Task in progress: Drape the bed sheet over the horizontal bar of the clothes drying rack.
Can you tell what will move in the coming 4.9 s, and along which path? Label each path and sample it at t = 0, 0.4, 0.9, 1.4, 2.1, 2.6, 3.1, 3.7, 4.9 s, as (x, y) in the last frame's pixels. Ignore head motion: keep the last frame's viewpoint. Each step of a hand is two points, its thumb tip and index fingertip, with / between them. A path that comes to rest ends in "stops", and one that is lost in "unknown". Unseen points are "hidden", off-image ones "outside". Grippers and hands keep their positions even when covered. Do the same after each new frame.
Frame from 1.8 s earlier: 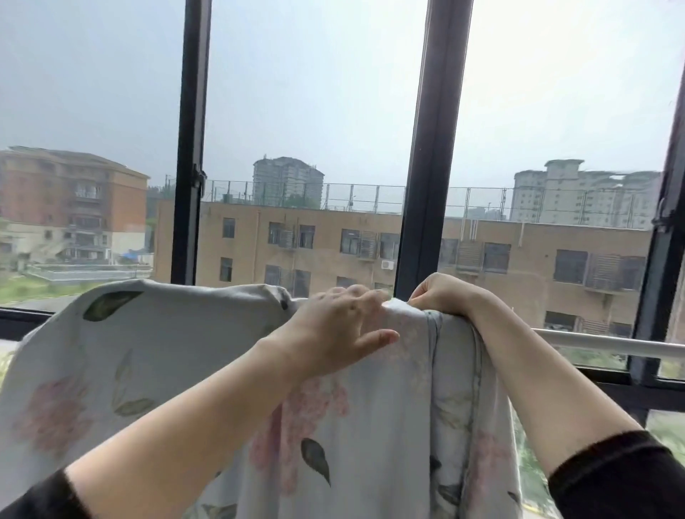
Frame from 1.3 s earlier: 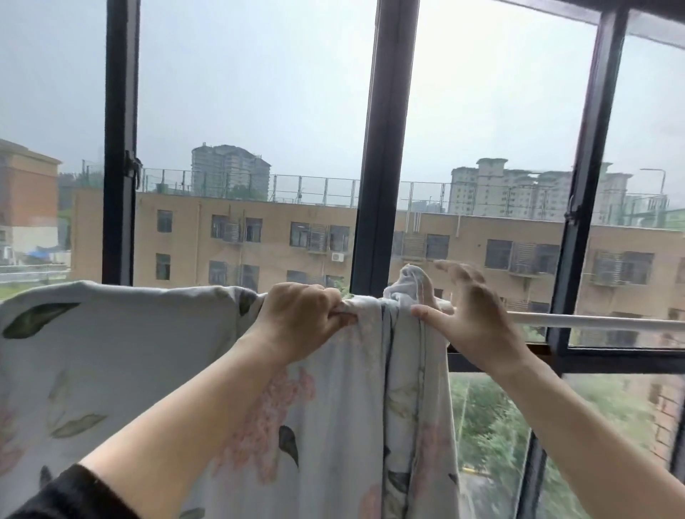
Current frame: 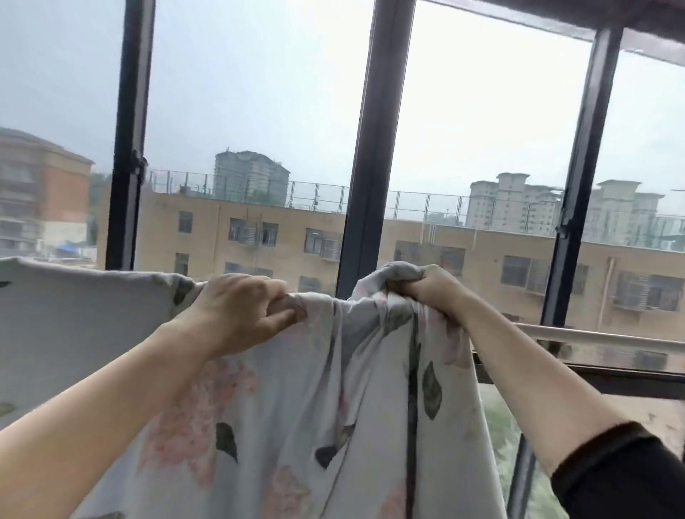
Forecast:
pale blue floral bed sheet: (262, 407) (308, 410) (321, 440) (320, 454) (411, 411) (467, 421) (469, 440) (486, 459) (526, 443)
left hand: (306, 307)/(269, 311) (394, 296)/(386, 289) (392, 294)/(381, 303) (391, 293)/(383, 298) (400, 298)/(377, 311) (509, 307)/(472, 321) (506, 307)/(464, 319) (483, 307)/(459, 306) (545, 303)/(461, 312)
right hand: (387, 284)/(387, 285) (387, 296)/(387, 300) (439, 379)/(451, 355) (450, 432)/(465, 461) (512, 262)/(526, 293) (472, 312)/(481, 319) (596, 351)/(600, 353) (565, 421)/(572, 440) (602, 292)/(579, 300)

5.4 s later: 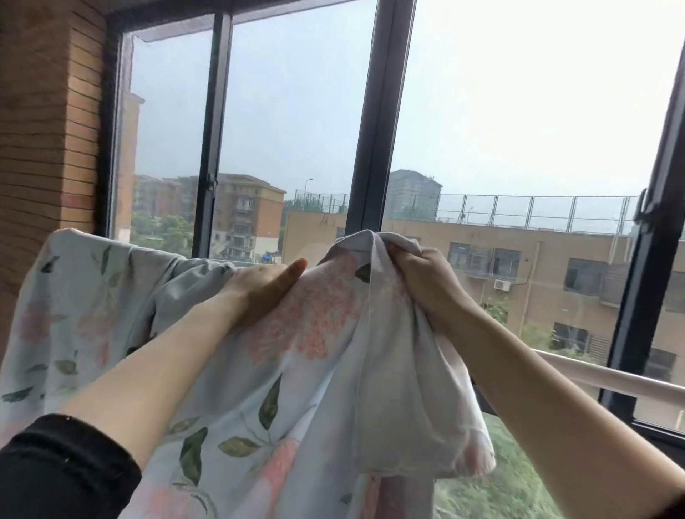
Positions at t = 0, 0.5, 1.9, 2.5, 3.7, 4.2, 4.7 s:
pale blue floral bed sheet: (262, 380) (284, 401) (326, 444) (343, 425) (361, 460) (386, 440) (404, 429)
left hand: (301, 257)/(300, 271) (387, 285)/(389, 279) (384, 290)/(364, 309) (409, 280)/(368, 292) (489, 322)/(422, 336) (470, 254)/(446, 275) (477, 301)/(436, 292)
right hand: (384, 246)/(372, 263) (392, 303)/(371, 294) (509, 352)/(557, 411) (507, 325)/(493, 330) (521, 400)/(482, 411) (582, 249)/(556, 279) (543, 340)/(519, 346)

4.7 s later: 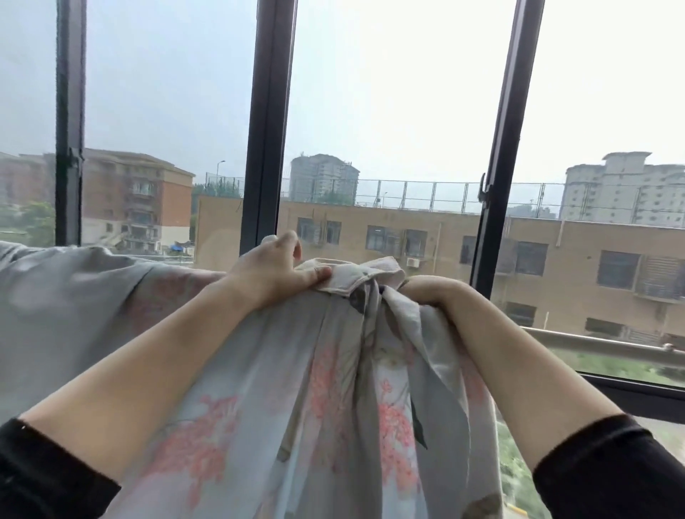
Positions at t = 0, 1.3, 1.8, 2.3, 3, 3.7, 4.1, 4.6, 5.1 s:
pale blue floral bed sheet: (268, 385) (267, 375) (268, 379) (262, 414) (266, 422) (291, 390) (282, 380) (399, 440) (432, 425)
left hand: (330, 266)/(299, 261) (362, 285)/(307, 290) (343, 269)/(311, 302) (338, 290)/(325, 301) (333, 282)/(320, 301) (404, 308)/(389, 301) (388, 294)/(382, 303) (408, 292)/(389, 300) (409, 303)/(421, 317)
right hand: (382, 294)/(367, 301) (384, 304)/(390, 310) (369, 301)/(358, 305) (360, 303)/(364, 315) (412, 318)/(402, 309) (426, 313)/(415, 325) (503, 322)/(485, 331) (537, 335)/(504, 343) (498, 305)/(481, 315)

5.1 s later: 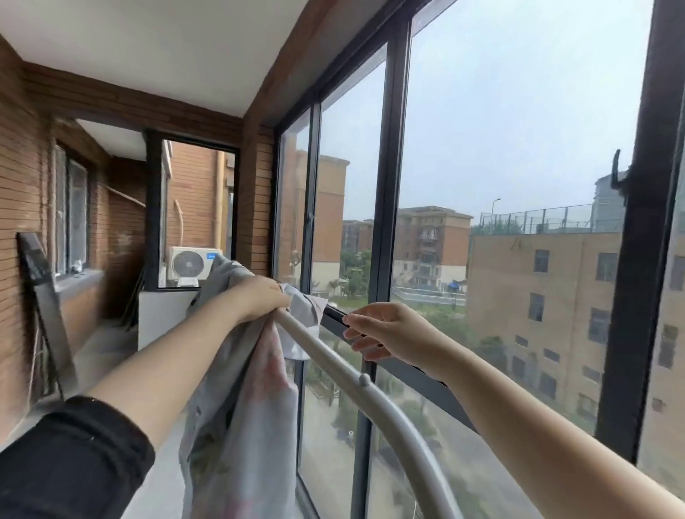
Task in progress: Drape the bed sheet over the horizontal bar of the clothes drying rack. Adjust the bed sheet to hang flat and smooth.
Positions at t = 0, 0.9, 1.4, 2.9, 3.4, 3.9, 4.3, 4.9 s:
pale blue floral bed sheet: (241, 391) (292, 385) (291, 369) (299, 358) (303, 361) (303, 355) (283, 355) (283, 350)
left hand: (285, 300)/(283, 312) (297, 305)/(296, 311) (284, 308)/(288, 310) (287, 312)/(279, 317) (291, 315)/(277, 322) (283, 323)/(271, 338) (275, 329)/(274, 338) (290, 325)/(266, 320)
right hand: (349, 315)/(342, 325) (333, 316)/(326, 302) (296, 310)/(295, 298) (280, 323)/(281, 329) (284, 331)/(281, 342) (295, 318)/(285, 293) (271, 313)/(266, 307) (273, 317)/(262, 298)

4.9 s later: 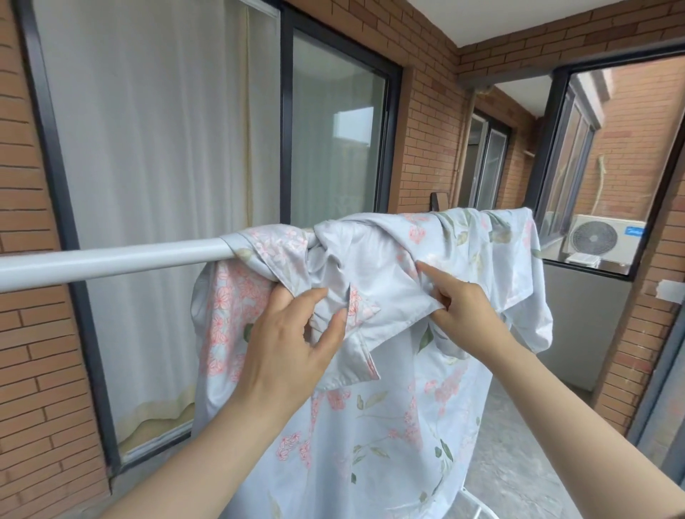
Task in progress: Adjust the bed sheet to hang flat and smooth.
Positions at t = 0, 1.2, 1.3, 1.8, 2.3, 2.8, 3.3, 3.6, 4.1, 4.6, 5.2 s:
pale blue floral bed sheet: (375, 358) (357, 368) (354, 368) (347, 364) (332, 379) (318, 411) (299, 452) (283, 481) outside outside outside
left hand: (343, 313)/(327, 288) (300, 410)/(302, 397) (297, 411)/(300, 398) (282, 476)/(289, 459) outside/(270, 512) outside outside outside outside outside outside
right hand: (433, 304)/(413, 264) (383, 414)/(368, 386) (382, 415)/(370, 387) (374, 484)/(365, 452) outside/(341, 518) outside outside outside outside outside outside

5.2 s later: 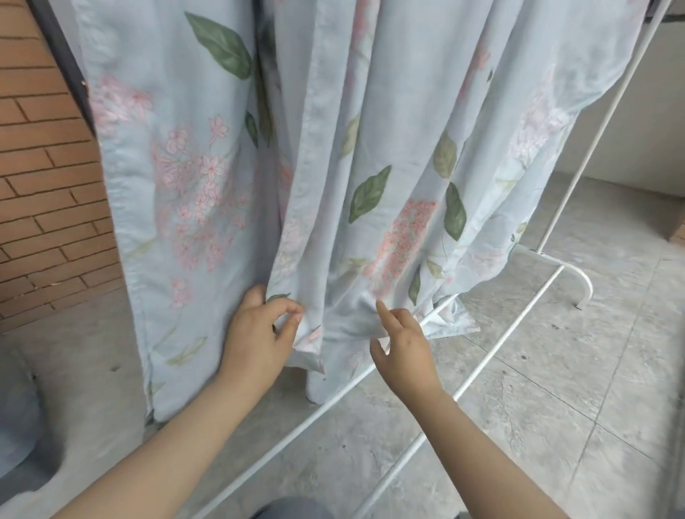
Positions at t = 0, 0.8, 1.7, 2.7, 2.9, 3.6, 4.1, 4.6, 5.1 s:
pale blue floral bed sheet: (326, 177) (349, 221) (385, 174) (380, 253) (375, 255) (378, 269) (375, 269) (399, 236) (400, 231)
left hand: (295, 317)/(303, 310) (224, 374)/(203, 354) (250, 384)/(216, 418) (304, 412)/(316, 410) (282, 450)/(287, 432) (292, 491)/(297, 491) (300, 504)/(304, 481) (278, 446)/(256, 465) (272, 441)/(265, 457)
right hand: (374, 339)/(379, 298) (319, 425)/(361, 329) (343, 392)/(362, 417) (328, 455)/(324, 488) (336, 459)/(335, 487) (331, 458)/(327, 481) (318, 447)/(307, 475) (244, 407)/(280, 399) (281, 331)/(286, 348)

